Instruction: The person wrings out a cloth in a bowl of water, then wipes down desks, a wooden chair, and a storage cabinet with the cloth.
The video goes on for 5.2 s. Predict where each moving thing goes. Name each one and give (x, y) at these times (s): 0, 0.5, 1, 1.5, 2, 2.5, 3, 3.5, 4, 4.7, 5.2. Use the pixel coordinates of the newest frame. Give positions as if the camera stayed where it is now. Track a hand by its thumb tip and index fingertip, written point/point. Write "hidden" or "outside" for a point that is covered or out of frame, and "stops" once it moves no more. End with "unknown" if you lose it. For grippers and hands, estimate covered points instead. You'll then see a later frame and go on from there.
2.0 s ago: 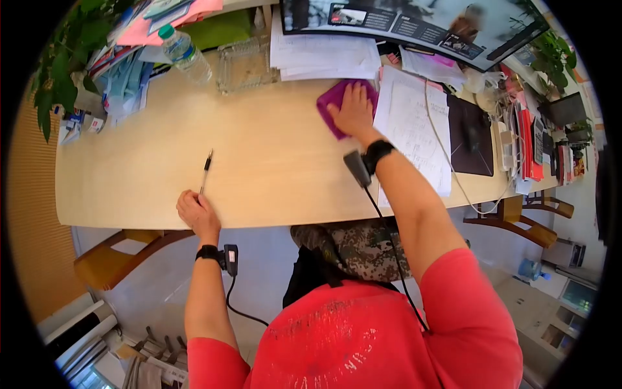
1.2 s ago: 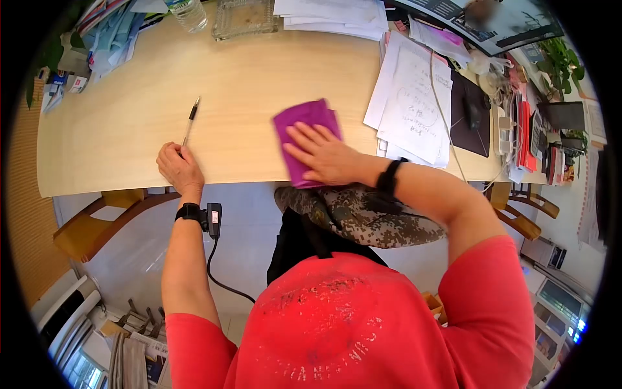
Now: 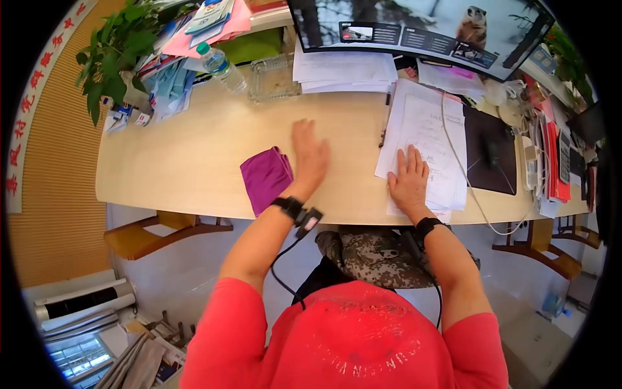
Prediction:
purple cloth: (267, 178) (319, 135) (225, 150) (285, 201) (344, 204) (219, 171) (220, 145) (207, 135) (207, 102) (207, 135) (196, 105)
water bottle with green cap: (223, 69) (223, 69) (223, 69) (223, 69) (223, 69) (223, 69) (223, 69) (223, 69) (230, 89) (234, 103) (227, 55)
left hand: (322, 141)/(312, 125) (333, 136)/(323, 116) (234, 142)/(219, 134) (285, 215)/(288, 190) (350, 220)/(359, 195) (231, 165)/(219, 153) (237, 149)/(234, 128) (225, 139)/(222, 119) (223, 99)/(214, 88) (225, 141)/(227, 121) (213, 101)/(204, 90)
right hand: (392, 174)/(402, 151) (391, 171)/(399, 149) (391, 171)/(399, 149) (390, 171)/(397, 150) (389, 171)/(395, 149) (392, 173)/(397, 149) (366, 154)/(372, 149) (237, 117)/(248, 88) (212, 100)/(229, 79) (210, 116)/(224, 94) (210, 68)/(227, 51)

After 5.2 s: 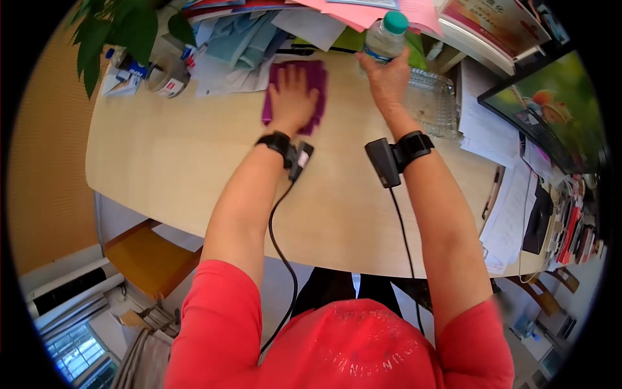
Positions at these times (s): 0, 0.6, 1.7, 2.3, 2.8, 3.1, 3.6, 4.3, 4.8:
purple cloth: (295, 95) (196, 149) hidden (329, 216) (219, 126) (292, 105) (175, 133) (301, 212) (186, 199)
water bottle with green cap: (383, 44) (343, 102) (395, 46) (397, 52) stops
left hand: (314, 93)/(300, 70) (210, 138)/(192, 127) unknown
right hand: (357, 53)/(392, 41) (409, 200)/(427, 175) (377, 58)/(411, 49) (403, 199)/(418, 177) unknown

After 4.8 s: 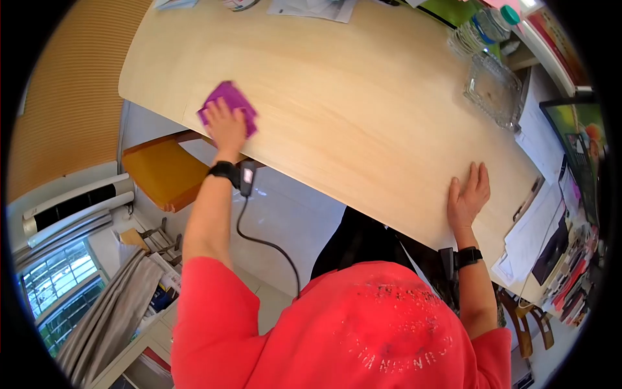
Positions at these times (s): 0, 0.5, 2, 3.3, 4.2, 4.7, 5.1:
purple cloth: (228, 111) (319, 150) (439, 236) (373, 207) (346, 190) (365, 213) (334, 136)
left hand: (240, 110)/(221, 98) (323, 162)/(323, 133) (436, 245)/(455, 240) (357, 206)/(377, 209) (329, 190)/(348, 196) (340, 209)/(364, 211) (334, 163)/(334, 123)
right hand: (457, 179)/(475, 163) (457, 182)/(475, 167) (497, 221)/(505, 203) (423, 348)/(435, 347) (357, 352)/(366, 353) (366, 338)/(376, 337) (385, 325)/(398, 324)

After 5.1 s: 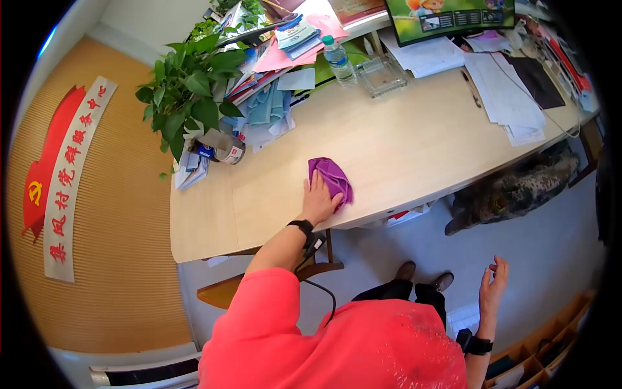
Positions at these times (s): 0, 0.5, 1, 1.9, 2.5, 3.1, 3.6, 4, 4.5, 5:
purple cloth: (330, 182) (359, 188) (324, 176) (295, 168) (250, 225) (232, 238) (350, 196) (365, 181) (467, 148) (431, 147)
yellow wooden chair: (228, 290) (228, 290) (228, 290) (228, 290) (228, 290) (240, 288) (252, 285) (261, 284) stops
left hand: (343, 197)/(325, 176) (362, 207)/(360, 182) (340, 185)/(321, 169) (266, 249)/(239, 245) (253, 257)/(237, 247) (226, 296)/(217, 303) (231, 301)/(223, 298) (227, 302)/(226, 302) (226, 299)/(225, 300) (232, 301)/(229, 300)
right hand: (488, 270)/(495, 256) (420, 186)/(417, 170) (359, 161)/(347, 149) (284, 186)/(282, 161) (256, 240)/(244, 234) (236, 249)/(225, 245) (351, 217)/(339, 199) (356, 198)/(353, 175) (447, 146)/(459, 131) (426, 154)/(418, 139)

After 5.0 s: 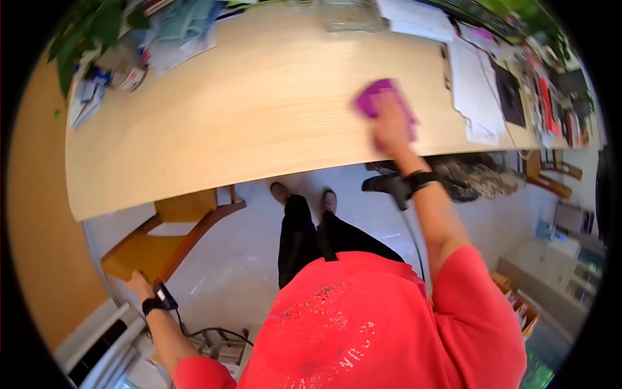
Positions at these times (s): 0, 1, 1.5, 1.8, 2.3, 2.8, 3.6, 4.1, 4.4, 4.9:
purple cloth: (386, 112) (174, 116) (145, 189) (223, 169) (185, 181) (143, 284) (129, 273) (137, 245) (166, 245) (193, 271)
yellow wooden chair: (160, 243) (139, 250) (130, 257) (132, 261) (142, 260) (122, 271) (112, 275) (108, 267) (112, 263) (138, 285)
left hand: (139, 269)/(135, 266) (138, 270)/(126, 274) (134, 270)/(123, 274) (135, 271)/(125, 274) (134, 270)/(129, 272) (138, 302)/(142, 275) (123, 298)/(132, 270) (121, 282)/(135, 269) (133, 271)/(133, 269) (169, 321)/(167, 318)
right hand: (376, 117)/(373, 98) (163, 138)/(162, 110) (158, 205)/(143, 206) (241, 187)/(221, 192) (195, 194)/(183, 198) (154, 282)/(134, 273) (122, 280)/(123, 264) (128, 251)/(132, 240) (152, 251)/(159, 238) (187, 267)/(180, 268)

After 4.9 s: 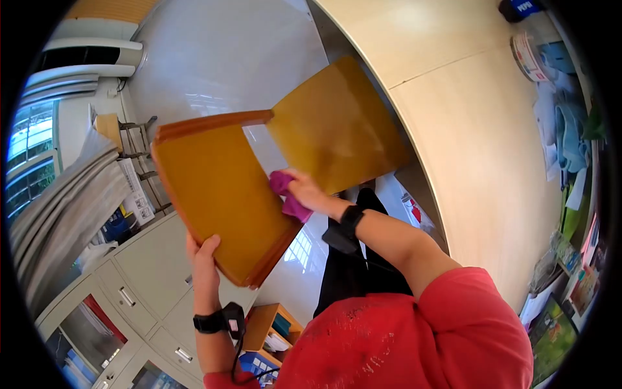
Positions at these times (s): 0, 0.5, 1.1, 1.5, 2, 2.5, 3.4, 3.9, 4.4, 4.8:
purple cloth: (290, 194) (366, 125) (311, 175) (280, 129) (318, 184) (295, 151) (383, 149) (334, 128) (292, 109) (383, 130)
yellow wooden chair: (248, 175) (256, 160) (251, 167) (250, 169) (252, 171) (263, 175) (269, 181) (260, 174) (255, 171) (263, 171)
left hand: (214, 236)/(203, 213) (203, 243)/(193, 231) (203, 247)/(194, 234) (203, 248)/(195, 236) (204, 247)/(195, 235) (200, 246)/(193, 235) (196, 242)/(190, 233) (199, 251)/(188, 240) (198, 253)/(186, 244) (202, 247)/(192, 236)
right hand: (290, 181)/(279, 167) (349, 126)/(369, 110) (312, 182)/(299, 177) (278, 139)/(272, 130) (322, 191)/(310, 188) (299, 159)/(293, 150) (368, 147)/(381, 135) (330, 141)/(328, 127) (289, 120)/(288, 103) (372, 133)/(388, 121)

